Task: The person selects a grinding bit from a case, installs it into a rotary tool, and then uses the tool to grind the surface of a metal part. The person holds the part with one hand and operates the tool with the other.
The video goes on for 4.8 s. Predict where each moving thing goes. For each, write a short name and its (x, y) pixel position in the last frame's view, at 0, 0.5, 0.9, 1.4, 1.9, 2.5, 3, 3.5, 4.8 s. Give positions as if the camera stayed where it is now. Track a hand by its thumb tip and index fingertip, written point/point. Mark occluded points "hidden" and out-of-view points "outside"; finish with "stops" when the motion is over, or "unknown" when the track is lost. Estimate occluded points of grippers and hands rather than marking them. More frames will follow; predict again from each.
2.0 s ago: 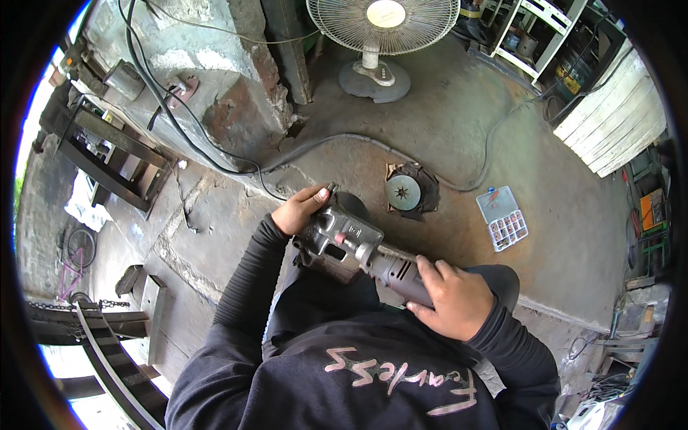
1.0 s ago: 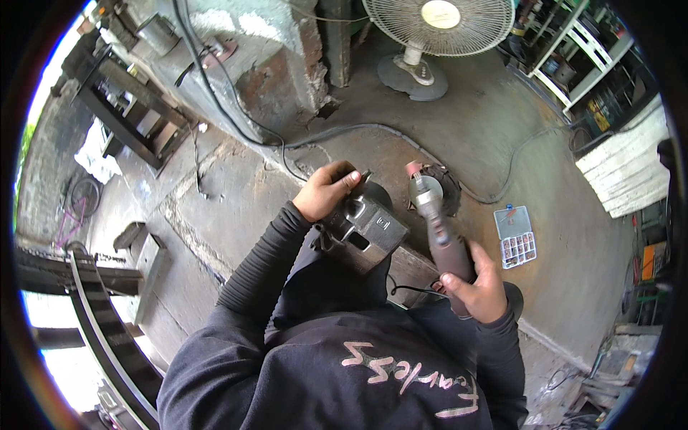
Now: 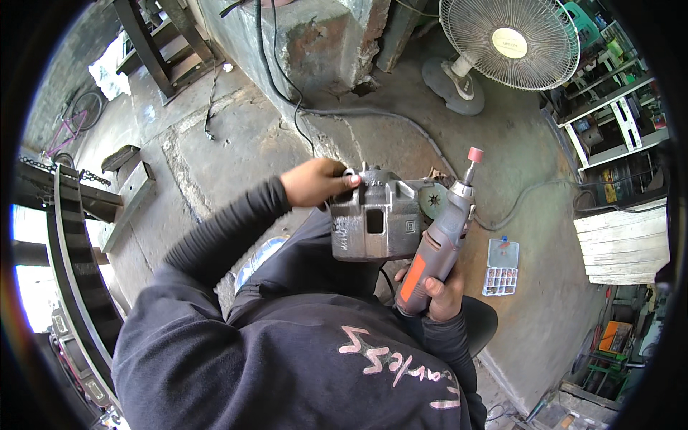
metal brake caliper: (374, 217) (353, 210) (363, 215) (364, 212) stops
gray rotary tool with pink grinding bit: (439, 242) (395, 249) (416, 260) (405, 278) (403, 278) (397, 286) (396, 288) (397, 284) (403, 270)
left hand: (359, 181)/(344, 190) (376, 181)/(350, 170) (388, 176)/(368, 160) (362, 180)/(369, 158) (346, 172)/(363, 162) stops
right hand: (424, 282)/(426, 242) (385, 292)/(387, 246) (404, 299)/(410, 260) (402, 308)/(425, 269) (407, 310)/(428, 267) (409, 315)/(425, 269) (412, 317)/(426, 269) (411, 312)/(425, 265) (411, 307)/(424, 260)

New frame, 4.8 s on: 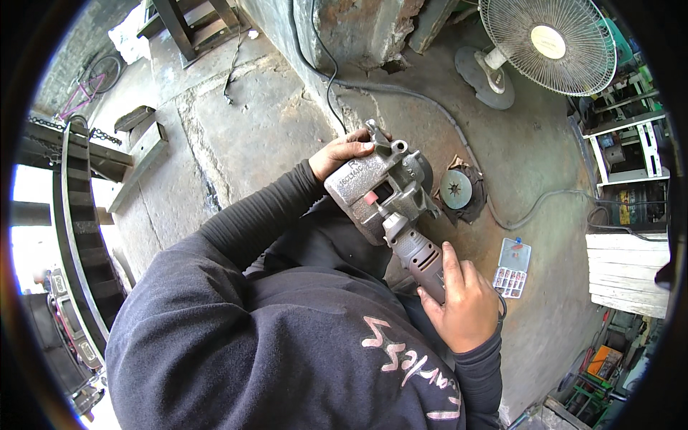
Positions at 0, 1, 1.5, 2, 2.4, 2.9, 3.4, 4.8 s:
metal brake caliper: (380, 187) (379, 186) (378, 187) (378, 187) (378, 188) (378, 188) (378, 189) (365, 197)
gray rotary tool with pink grinding bit: (419, 256) (421, 250) (433, 240) (431, 238) (437, 232) (435, 233) (434, 233) (399, 266)
left hand: (371, 145)/(389, 138) (369, 145)/(387, 139) (370, 144)/(387, 137) (370, 145)/(387, 138) (369, 146)/(387, 137) (370, 144)/(387, 138) (370, 144)/(386, 138) (331, 174)/(337, 170)
right hand: (422, 297)/(443, 248) (433, 284)/(456, 234) (439, 279)/(464, 230) (438, 277)/(461, 226) (441, 273)/(465, 224) (443, 273)/(466, 222) (443, 271)/(464, 221) (389, 298)/(428, 261)

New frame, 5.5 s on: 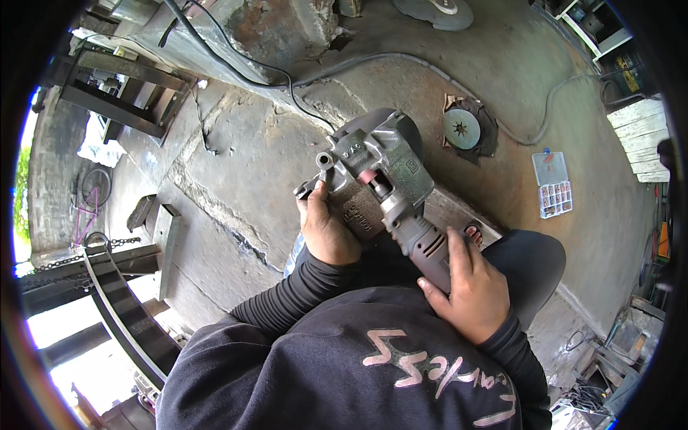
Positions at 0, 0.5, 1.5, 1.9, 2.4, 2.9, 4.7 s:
metal brake caliper: (370, 177) (367, 179) (369, 187) (368, 182) (368, 183) (370, 183) (389, 172)
gray rotary tool with pink grinding bit: (419, 240) (427, 233) (443, 228) (438, 220) (442, 210) (444, 204) (469, 230)
left hand: (314, 185)/(331, 172) (313, 185)/(330, 171) (325, 191)/(332, 178) (328, 185)/(327, 173) (330, 185)/(326, 173) (329, 185)/(326, 171) (356, 124)/(349, 104)
right hand: (427, 283)/(455, 225) (430, 282)/(456, 223) (463, 279)/(479, 218) (477, 257)/(481, 205) (487, 259)/(487, 191) (492, 247)/(489, 184) (477, 258)/(486, 210)

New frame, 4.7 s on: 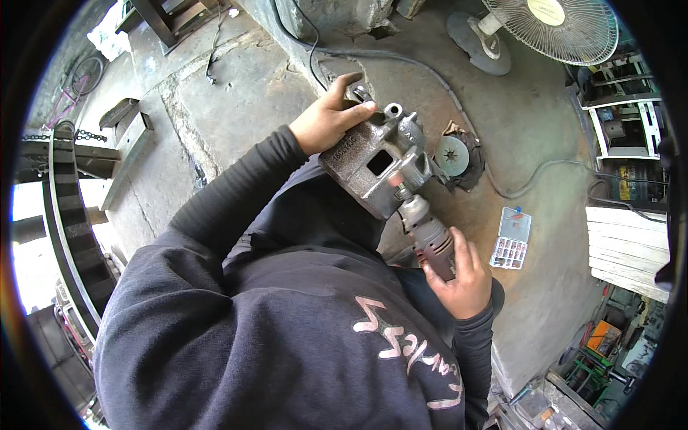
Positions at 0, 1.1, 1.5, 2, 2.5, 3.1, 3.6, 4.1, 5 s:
metal brake caliper: (378, 158) (376, 144) stops
gray rotary tool with pink grinding bit: (430, 239) (417, 225) (401, 237) (411, 230) (412, 226) (410, 236) (413, 236) (401, 246) (415, 242)
left hand: (371, 102)/(370, 83) (383, 92)/(378, 100) (386, 91)/(379, 100) (389, 91)/(381, 100) (386, 90)/(379, 99) (391, 93)/(380, 99) stops
right hand: (428, 267)/(453, 227) (406, 267)/(436, 224) (403, 272)/(433, 227) (406, 267)/(438, 226) (403, 267)/(435, 223) (407, 275)/(436, 229) (411, 276)/(441, 230) (408, 281)/(433, 234) (412, 281)/(441, 234)

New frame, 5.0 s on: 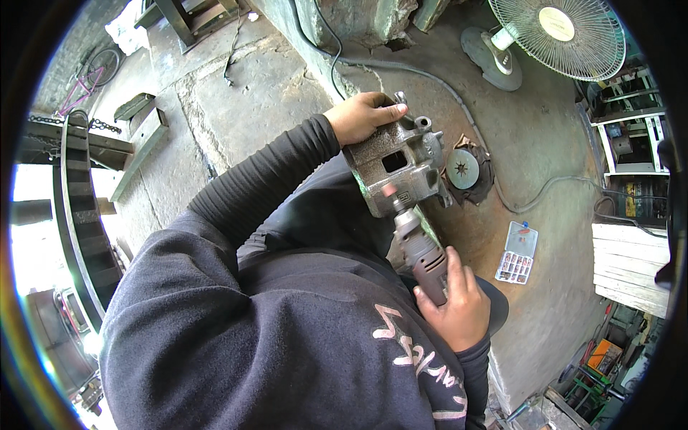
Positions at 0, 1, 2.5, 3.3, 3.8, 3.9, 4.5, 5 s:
gray rotary tool with pink grinding bit: (424, 255) (406, 258) (433, 248) (422, 256) (410, 266) (425, 254) (434, 249) (422, 257)
left hand: (407, 107)/(393, 113) (399, 105)/(392, 110) (399, 106)/(392, 114) (396, 105)/(391, 113) stops
right hand: (419, 293)/(450, 248) (409, 293)/(432, 247) (423, 282)/(459, 241) (417, 287)/(449, 246) (410, 296)/(435, 251) (417, 287)/(450, 245) (423, 282)/(459, 243) (418, 291)/(450, 248)

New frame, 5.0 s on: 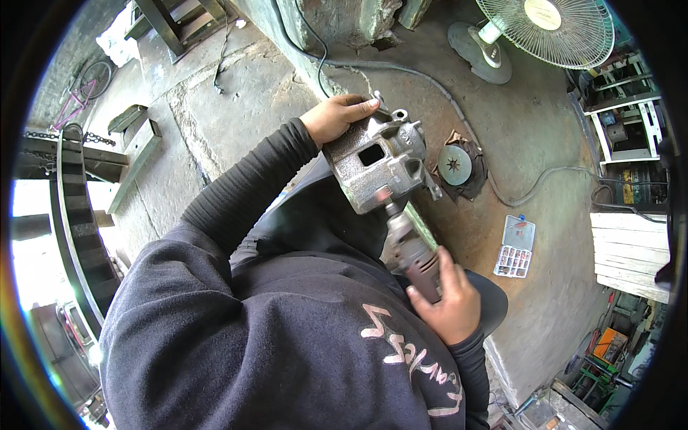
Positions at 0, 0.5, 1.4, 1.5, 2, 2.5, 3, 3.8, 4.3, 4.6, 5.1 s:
gray rotary tool with pink grinding bit: (415, 256) (406, 260) (404, 259) (404, 256) (402, 253) (420, 243) (426, 238) (427, 241) (409, 261) (408, 263) (400, 269)
right hand: (412, 290)/(442, 246) (408, 291)/(437, 246) (405, 291)/(433, 244) (407, 289)/(436, 243) (406, 287)/(434, 239) (412, 282)/(443, 235) (421, 279)/(455, 232) (421, 280)/(455, 234) (413, 293)/(442, 245) (408, 295)/(435, 247) (403, 300)/(425, 254)

